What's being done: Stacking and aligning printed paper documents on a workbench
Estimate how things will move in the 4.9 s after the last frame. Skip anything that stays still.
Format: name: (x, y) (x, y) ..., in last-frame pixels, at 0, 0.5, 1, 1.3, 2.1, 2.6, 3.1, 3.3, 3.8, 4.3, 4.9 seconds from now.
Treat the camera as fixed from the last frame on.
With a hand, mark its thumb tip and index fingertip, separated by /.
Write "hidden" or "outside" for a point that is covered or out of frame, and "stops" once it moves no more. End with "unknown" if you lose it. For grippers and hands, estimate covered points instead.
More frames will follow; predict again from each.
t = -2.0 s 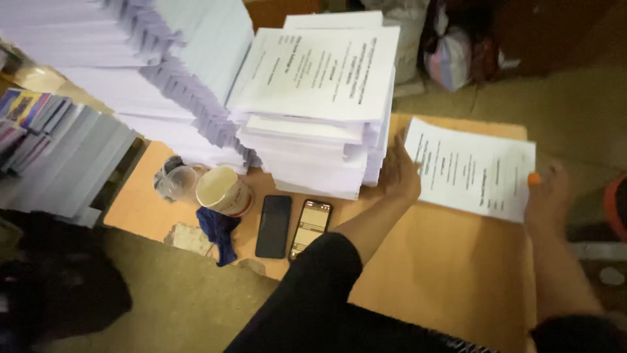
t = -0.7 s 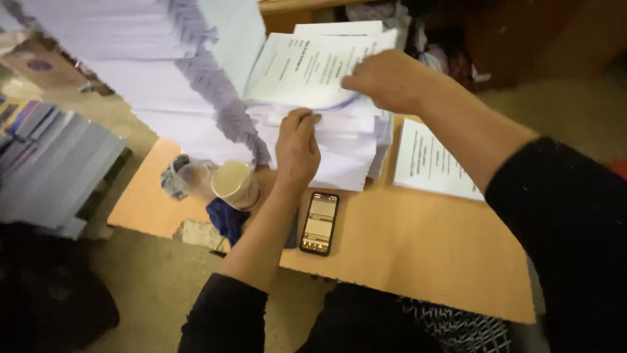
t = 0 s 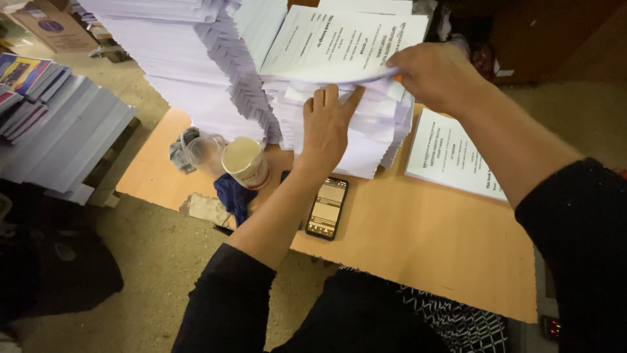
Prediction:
bundle of printed white sheets: (343, 44) (392, 82) (442, 120) (427, 255) (526, 206) (541, 228) (504, 206) (452, 252) (440, 270) (470, 257) (483, 252)
left hand: (329, 119)/(358, 86) (332, 121)/(361, 73) (434, 197)/(428, 181) (384, 282)/(375, 269) (418, 259)/(420, 240) (449, 254)/(449, 229) (433, 242)/(429, 225) (431, 277)/(446, 266) (394, 245)/(381, 215) (403, 238)/(396, 219) (414, 238)/(404, 218)

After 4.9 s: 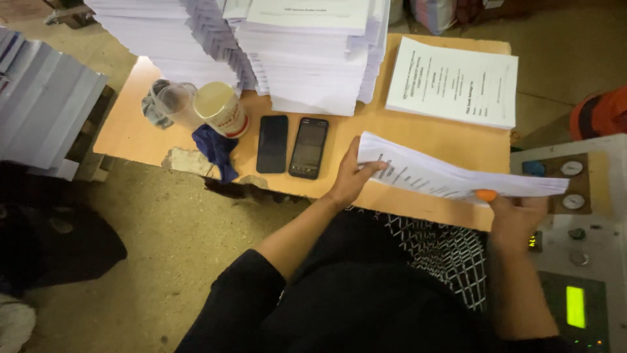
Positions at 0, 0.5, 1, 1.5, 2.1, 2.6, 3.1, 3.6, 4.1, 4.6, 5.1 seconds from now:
bundle of printed white sheets: (456, 178) (451, 176) (453, 172) (439, 191) (442, 219) (441, 205) (467, 83) (456, 85) stops
bundle of printed white sheets: (308, 14) (308, 14) (308, 14) (308, 14) (308, 14) (308, 14) (308, 14) (308, 14) (308, 14) outside hidden
left hand: (384, 164)/(375, 147) (384, 168)/(374, 148) (388, 173)/(369, 152) (381, 188)/(376, 178) (390, 194)/(391, 177) (404, 161)/(408, 152) (407, 109)/(409, 108) (393, 109)/(403, 105) (383, 98)/(411, 85) (350, 17)/(352, 2) unknown
right hand: (481, 188)/(505, 179) (479, 190)/(498, 179) (481, 184)/(517, 181) (379, 189)/(391, 158) (519, 236)/(516, 229) (500, 247)/(501, 238) (488, 143)/(503, 140) (473, 135)/(496, 133) (495, 156)/(481, 165) (466, 188)/(488, 173) (487, 156)/(572, 110)

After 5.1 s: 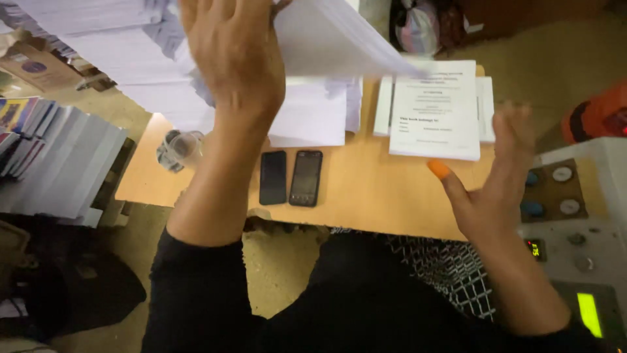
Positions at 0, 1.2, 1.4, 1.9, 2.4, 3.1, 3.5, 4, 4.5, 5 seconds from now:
bundle of printed white sheets: hidden (387, 222) (374, 222) (405, 178) (411, 173) (391, 230) (414, 198) (418, 199) stops
right hand: (439, 168)/(496, 122) (399, 239)/(407, 237) (385, 251)/(393, 239) (406, 211)/(418, 191) (399, 216)/(407, 198) (428, 262)/(429, 254) (451, 242)/(463, 219) (461, 221)/(488, 196) (449, 207)/(464, 194) (453, 211)/(476, 193)

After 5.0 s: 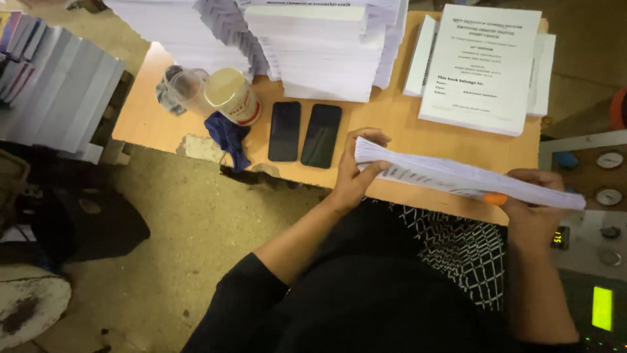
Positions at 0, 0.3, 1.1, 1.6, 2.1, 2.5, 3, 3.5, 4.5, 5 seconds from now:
bundle of printed white sheets: (465, 178) (466, 175) (501, 116) (502, 53) (484, 57) (488, 67) (492, 61) (480, 60) stops
left hand: (386, 162)/(376, 137) (385, 160)/(379, 141) (413, 130)/(395, 107) (439, 65)/(418, 56) (430, 73)/(408, 62) (431, 72)/(409, 62) (428, 64)/(407, 47) outside (306, 49)/(317, 16) (377, 114)/(351, 94)
right hand: (493, 192)/(526, 176) (492, 190)/(515, 179) (523, 157)/(550, 136) (535, 70)/(562, 67) (531, 74)/(561, 62) (462, 65)/(475, 42) (498, 82)/(514, 64) (496, 83)/(521, 48) outside (563, 58)/(557, 57)

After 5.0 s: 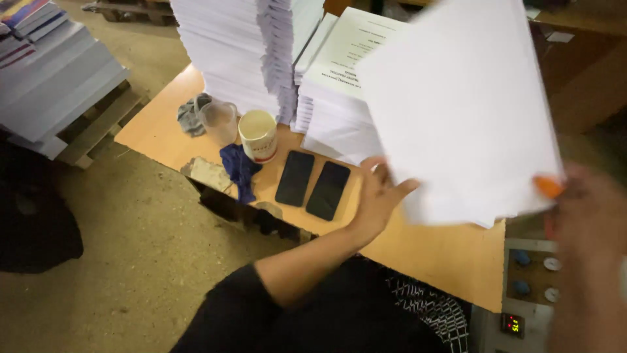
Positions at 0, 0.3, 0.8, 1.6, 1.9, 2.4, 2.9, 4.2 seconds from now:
bundle of printed white sheets: (460, 113) (381, 261) (383, 256) (468, 233) (461, 229) (460, 247) (410, 262) (454, 244)
left hand: (413, 187)/(392, 166) (349, 287)/(335, 271) (351, 280)/(340, 262) (411, 241)/(407, 221) (408, 231)/(400, 216) (409, 233)/(423, 221) (367, 275)/(372, 249) (397, 222)/(385, 199)
right hand: (548, 181)/(543, 179) (411, 319)/(407, 319) (394, 300)/(406, 277) (445, 266)/(456, 254) (450, 254)/(465, 242) (499, 289)/(489, 276) (432, 304)/(438, 288) (471, 258)/(489, 249)

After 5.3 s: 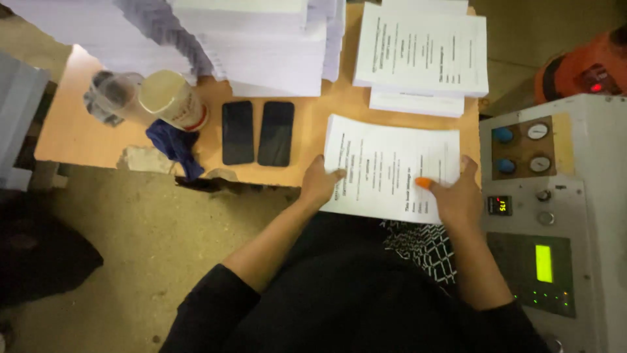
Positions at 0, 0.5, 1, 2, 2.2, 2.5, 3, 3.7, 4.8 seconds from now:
bundle of printed white sheets: (392, 170) (386, 174) (397, 204) (458, 67) (446, 44) (430, 54) (428, 58) (431, 70) (431, 70)
bundle of printed white sheets: outside outside outside outside outside outside outside outside (350, 54)
left hand: (347, 172)/(330, 163) (344, 174)/(329, 163) (355, 187)/(345, 173) (351, 151)/(350, 146) (354, 159)/(351, 149) (352, 157)/(352, 149) (352, 158)/(352, 150) (277, 36)/outside (250, 119)/(257, 108)
right hand: (416, 179)/(465, 153) (386, 170)/(398, 145) (461, 228)/(457, 222) (458, 121)/(464, 113) (443, 99)/(454, 97) (425, 101)/(440, 98) (428, 101)/(439, 103) (420, 156)/(422, 150) (359, 197)/(357, 159)

